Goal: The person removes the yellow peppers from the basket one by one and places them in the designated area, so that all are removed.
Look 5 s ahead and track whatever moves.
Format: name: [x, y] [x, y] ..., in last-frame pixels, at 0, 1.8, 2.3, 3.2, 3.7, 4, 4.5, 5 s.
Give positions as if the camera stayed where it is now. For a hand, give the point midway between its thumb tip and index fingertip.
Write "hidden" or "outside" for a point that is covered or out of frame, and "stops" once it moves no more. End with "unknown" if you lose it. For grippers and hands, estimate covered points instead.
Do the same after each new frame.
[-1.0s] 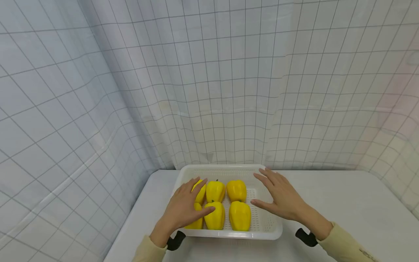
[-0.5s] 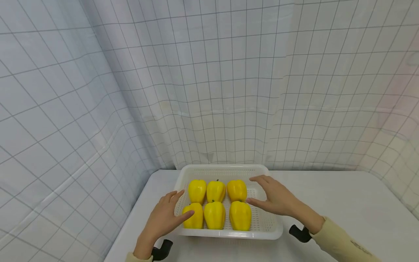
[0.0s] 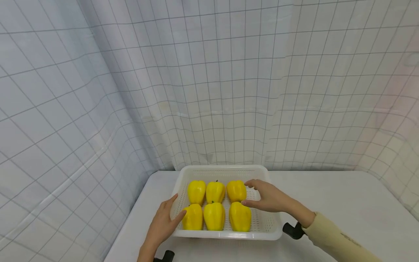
yellow bell pepper: [240, 217] [240, 217] [240, 217] [240, 217] [240, 216] [241, 214] [241, 209] [240, 202]
right hand: [234, 193] [231, 210] unknown

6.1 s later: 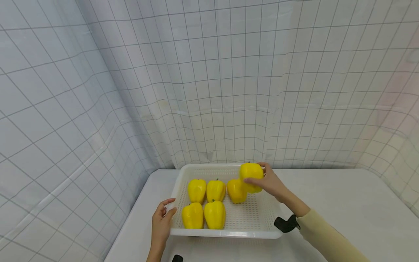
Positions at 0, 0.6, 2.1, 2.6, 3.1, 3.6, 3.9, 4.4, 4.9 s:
yellow bell pepper: [251, 178] [270, 168] [290, 182] [289, 185] stops
right hand: [241, 172] [264, 164] [281, 177] [281, 181] [281, 183] stops

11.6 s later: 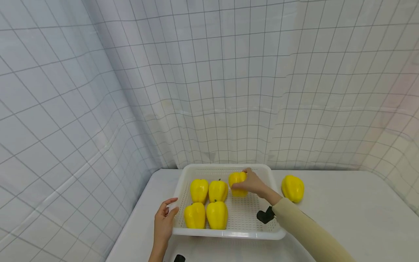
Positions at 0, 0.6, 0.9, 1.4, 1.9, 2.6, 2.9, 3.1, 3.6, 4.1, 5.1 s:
yellow bell pepper: hidden [240, 178] [243, 174] [254, 172] [271, 169] [298, 173] [308, 175] [314, 177] [318, 182] [319, 187] [317, 189]

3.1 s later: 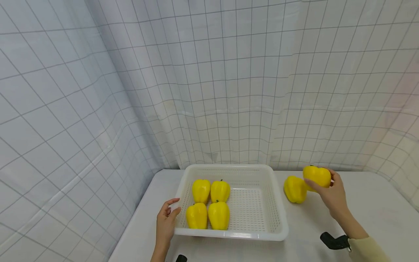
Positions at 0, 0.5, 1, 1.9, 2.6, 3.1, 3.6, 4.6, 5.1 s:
yellow bell pepper: [317, 178] [321, 183] [322, 187] [320, 190] [318, 189] hidden hidden [317, 189] [317, 189]
right hand: [306, 174] [312, 179] [314, 184] [312, 186] [311, 186] unknown

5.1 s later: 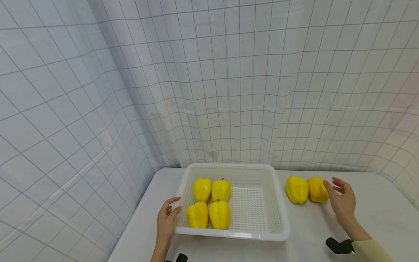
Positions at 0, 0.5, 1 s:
right hand: [320, 180] [300, 174] [271, 175]

